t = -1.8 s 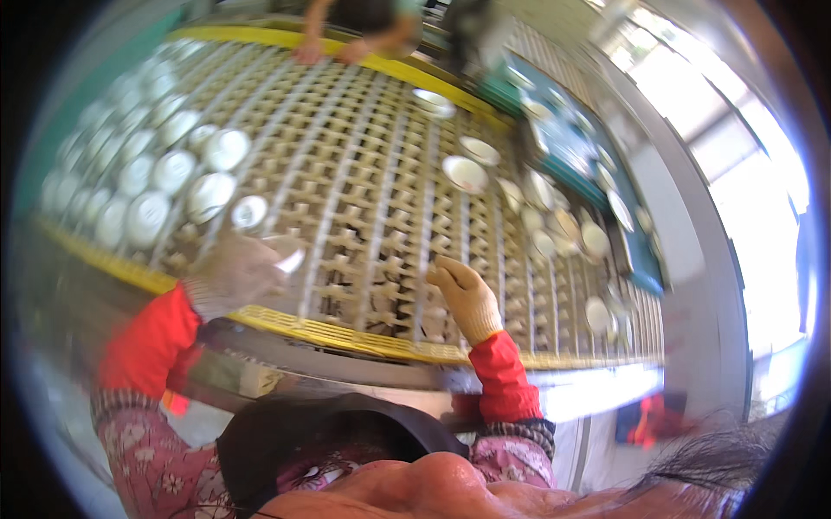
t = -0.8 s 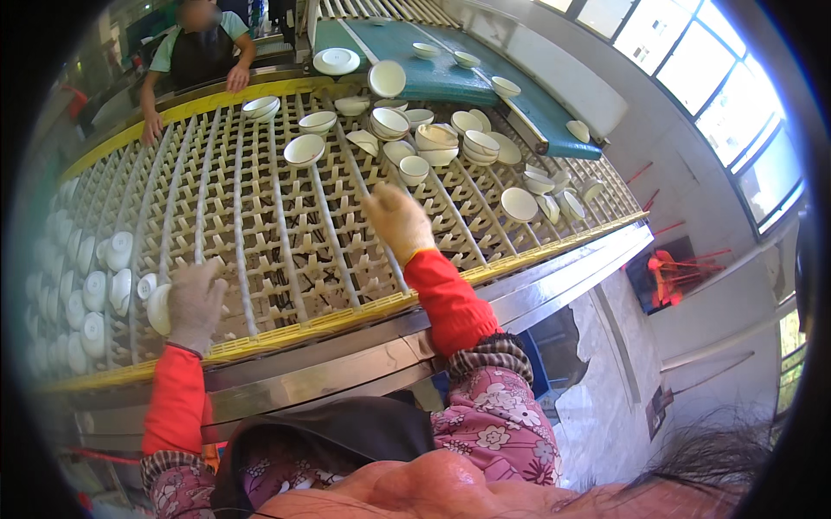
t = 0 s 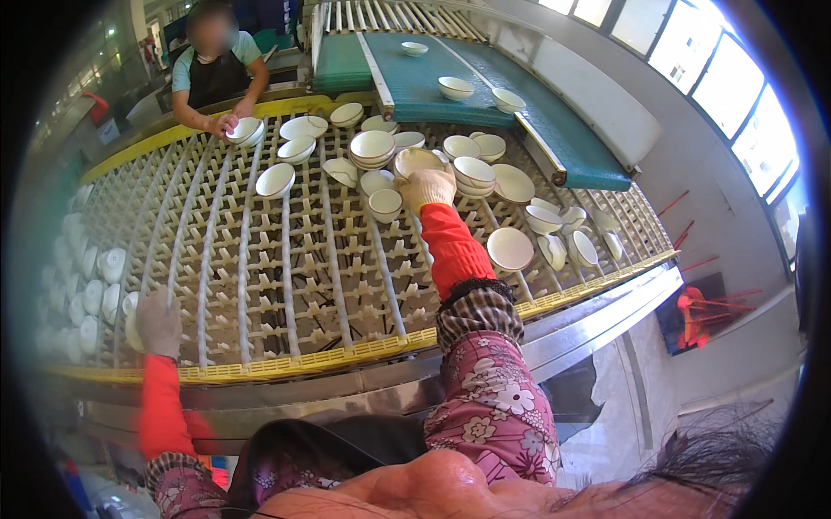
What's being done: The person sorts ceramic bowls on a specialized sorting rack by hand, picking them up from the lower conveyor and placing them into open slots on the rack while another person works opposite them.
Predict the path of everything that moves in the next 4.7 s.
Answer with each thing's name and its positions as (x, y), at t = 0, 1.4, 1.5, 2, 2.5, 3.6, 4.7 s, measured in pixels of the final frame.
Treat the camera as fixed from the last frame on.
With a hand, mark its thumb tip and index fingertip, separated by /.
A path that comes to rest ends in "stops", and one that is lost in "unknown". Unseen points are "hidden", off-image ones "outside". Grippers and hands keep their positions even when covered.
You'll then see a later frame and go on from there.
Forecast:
ribbed bowl with floral interior: (418, 165) (289, 261) (295, 259) (309, 255) (336, 261) (390, 253) (398, 239)
left hand: (177, 324)/(167, 307) (280, 251)/(318, 240) (258, 253)/(309, 238) (310, 270)/(295, 244) (266, 251)/(313, 238) (361, 260)/(367, 250) (329, 239)/(359, 229)
right hand: (393, 196)/(415, 200) (383, 223)/(360, 237) (379, 225)/(356, 239) (369, 245)/(348, 259) (361, 262)/(369, 235) (376, 302)/(363, 276) (432, 236)/(399, 243)

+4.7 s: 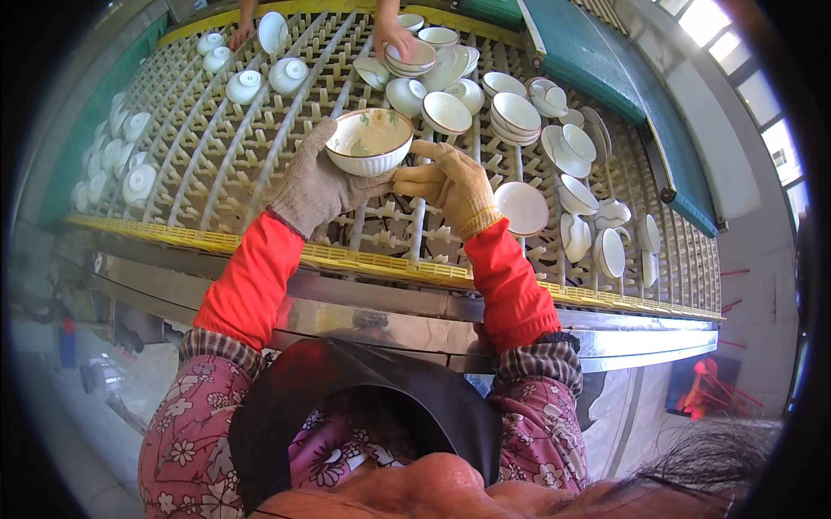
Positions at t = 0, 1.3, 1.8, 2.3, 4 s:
ribbed bowl with floral interior: (370, 141) (392, 143) (383, 140) (368, 80) (192, 173)
white ceramic bowl: (447, 113) (447, 113) (447, 113) (447, 113) (292, 123)
left hand: (326, 134)/(370, 136) (393, 178)/(374, 130) (370, 145)/(352, 133) (384, 77)/(380, 70) (233, 181)/(224, 162)
right hand: (445, 164)/(412, 162) (435, 188)/(442, 181) (462, 215)/(473, 193) (510, 213)/(526, 197) (394, 107)/(390, 103)

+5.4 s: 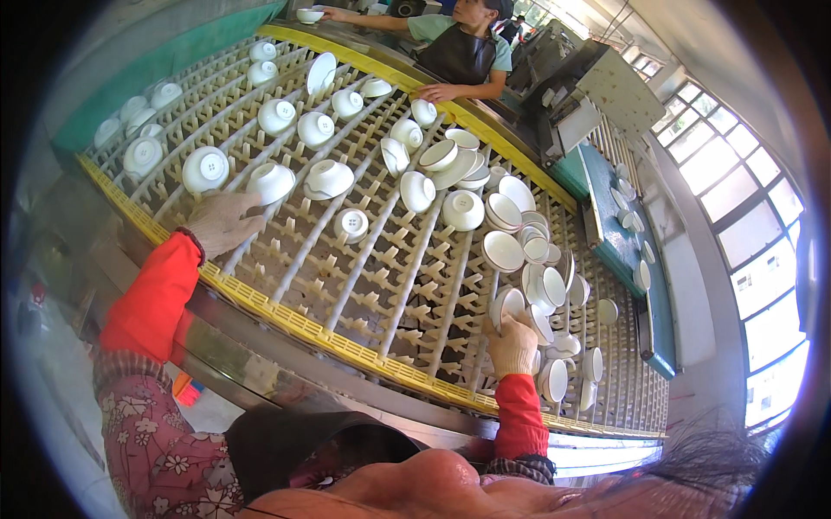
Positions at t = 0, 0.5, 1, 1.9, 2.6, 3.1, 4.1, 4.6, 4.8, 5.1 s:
white bowl with dark line: (508, 308) (338, 233) (261, 237) (290, 222) (291, 225) (293, 226) (292, 227) (287, 232) (291, 240) (303, 245)
white bowl with brown rim: (503, 250) (503, 250) (500, 252) (493, 252) (414, 249) stops
white bowl with dark line: hidden hidden hidden hidden (533, 234) (527, 236) (526, 237) (477, 261) (400, 271) (400, 271)
white ceramic bowl: hidden hidden hidden hidden (515, 218) (515, 218) (515, 218) (515, 218) (515, 218) (497, 204)
left hand: (259, 237)/(256, 225) (258, 224)/(248, 227) (243, 220)/(235, 224) (293, 251)/(290, 216) (297, 251)/(288, 228) (301, 253)/(284, 240) (304, 248)/(281, 219) (308, 251)/(289, 225) (327, 258)/(312, 235) (339, 277)/(327, 262)
right hand: (482, 337)/(499, 331) (385, 240)/(363, 236) (469, 274)/(479, 279) (498, 239)/(470, 238) (505, 245)/(517, 249) (517, 236)/(512, 244) (508, 264)/(522, 258) (480, 255)/(463, 253) (476, 222)/(479, 221) (460, 224)/(469, 223)

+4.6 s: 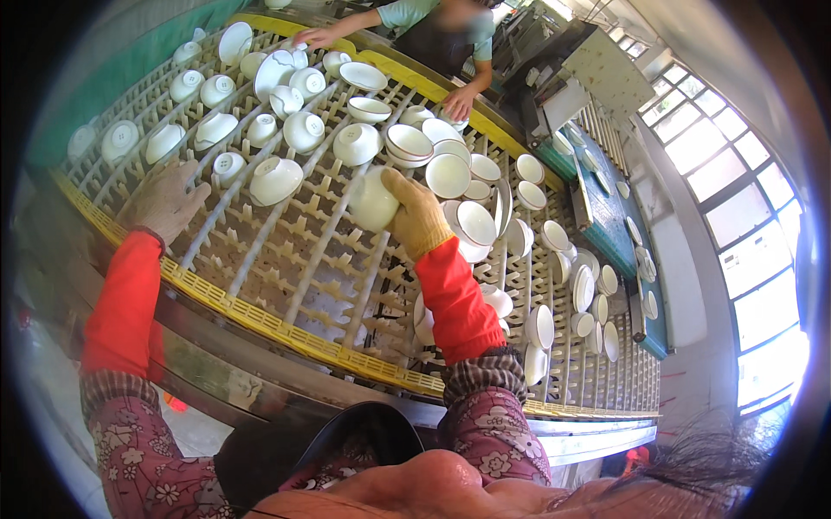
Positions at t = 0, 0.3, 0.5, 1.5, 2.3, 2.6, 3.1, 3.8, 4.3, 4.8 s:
white bowl with dark line: (374, 199) (286, 214) (286, 214) (287, 213) (284, 212) (284, 212) (293, 213) (294, 206) (305, 214) (305, 214)
white ceramic bowl: (409, 143) (409, 143) (406, 140) (395, 184) (387, 185) stops
white bowl with brown rim: hidden hidden hidden (381, 240) (390, 235) (356, 240) (348, 271) stops
white bowl with dark line: hidden hidden hidden (430, 262) (447, 216) (411, 235) stops
white ceramic plate: hidden hidden hidden hidden hidden (442, 221) (442, 221) (442, 221) (438, 212) (437, 190)
white ceramic bowl: hidden hidden hidden hidden hidden (466, 217) (468, 236) (489, 306) stops
white bowl with dark line: hidden hidden hidden hidden (538, 326) (538, 326) (538, 326) (538, 326) (523, 304) (517, 304)
left hand: (200, 202)/(189, 181) (212, 205)/(205, 186) (226, 225)/(218, 212) (274, 244)/(272, 205) (361, 277)/(359, 266) (363, 237)/(364, 241) (318, 218)/(304, 216) (293, 208)/(278, 195) (421, 260)/(419, 234) (415, 220)/(406, 216)
right hand: (385, 195)/(372, 198) (391, 166)/(400, 168) (385, 177)/(398, 177) (404, 226)/(412, 216) (441, 237)/(447, 223) (461, 251)/(470, 244) (445, 266)/(454, 277) (479, 279)/(474, 273) (493, 330)/(498, 323) (492, 335)/(495, 332)

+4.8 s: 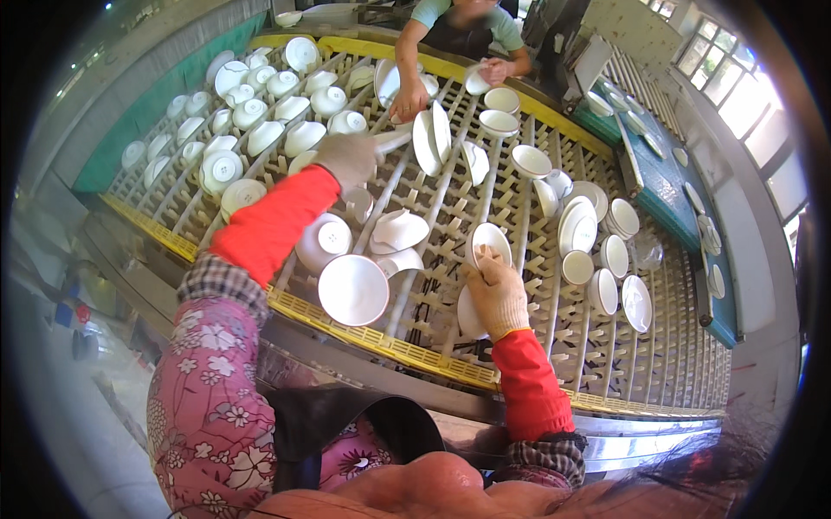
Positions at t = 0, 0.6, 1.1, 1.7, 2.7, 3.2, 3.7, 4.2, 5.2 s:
white ceramic plate: (387, 140) (281, 146) (304, 159) stops
white ceramic bowl: (400, 230) (400, 230) (400, 230) (400, 230) (411, 232) (418, 233) (400, 227) (457, 282) (457, 282)
white bowl with dark line: (490, 247) (490, 248) (490, 252) (441, 190) stops
white bowl with red rim: (353, 289) (353, 289) (353, 289) (353, 289) (278, 221) (365, 275) stops
broken white bowl piece: (400, 262) (400, 262) (400, 262) (400, 262) (384, 271) (605, 334) (670, 477) hidden hidden
deep white bowl: (473, 311) (473, 311) (473, 311) (473, 311) (473, 311) (473, 311) (473, 311) (494, 311) (503, 326)
small white cup: (578, 267) (578, 267) (578, 267) (578, 267) (578, 267) (578, 267) (578, 267) (578, 267) (576, 245)
left hand: (367, 172)/(363, 172) (304, 182)/(302, 153) (371, 226)/(369, 221) (341, 206)/(342, 190) (272, 228)/(266, 216) (387, 276)/(399, 232) (353, 241)/(377, 206) (487, 327)/(503, 299) (568, 267)/(568, 242)
right hand: (467, 288)/(475, 286) (470, 286)/(475, 283) (473, 288)/(474, 289) (470, 239)/(462, 234) (379, 263)/(367, 247) (605, 332)/(598, 323) (665, 490)/(666, 481) (666, 422)/(666, 412) (593, 361)/(587, 351)

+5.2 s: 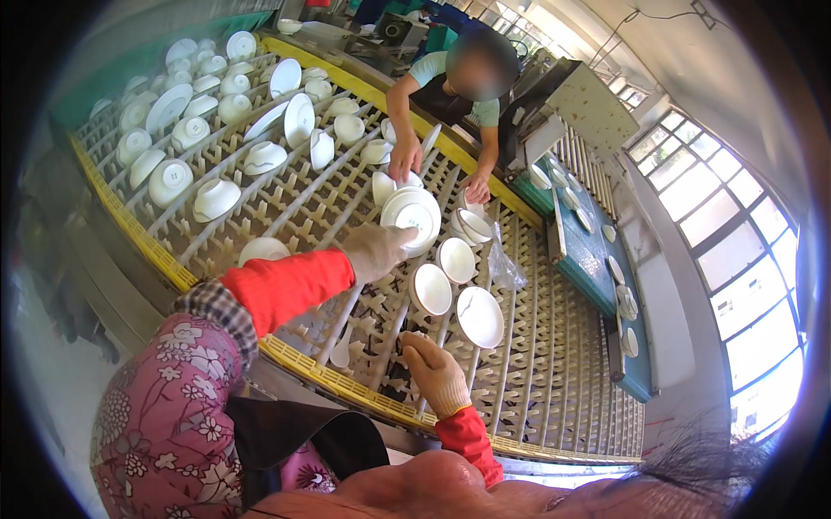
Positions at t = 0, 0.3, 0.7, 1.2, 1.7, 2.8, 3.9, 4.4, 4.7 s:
small white cup: (393, 243) (282, 226) (259, 210) (259, 210) (259, 210) (259, 210) hidden hidden hidden
white plates with green stamp: (412, 218) (412, 218) (395, 221) (415, 233) hidden (338, 256) (283, 202) stops
white bowl with red rim: (431, 289) (431, 289) (431, 289) (431, 289) (431, 289) (431, 289) (446, 320) (341, 217) (340, 235)
white dish with dark line: (479, 317) (479, 317) (479, 317) (479, 317) (479, 317) (479, 317) hidden hidden (455, 308)
left hand: (398, 273)/(403, 250) (303, 220)/(297, 229) (364, 233)/(356, 215) (396, 272)/(394, 269) (267, 227)/(264, 198) (345, 244)/(352, 223) (416, 295)/(416, 288) (344, 259)/(349, 219) (406, 307)/(405, 286)
right hand: (407, 367)/(405, 357) (401, 367)/(398, 357) (402, 362)/(401, 352) (407, 302)/(444, 274) (421, 255)/(439, 250) (381, 303)/(382, 297) (453, 313)/(448, 304) (434, 320)/(442, 317) (433, 346)/(453, 320)

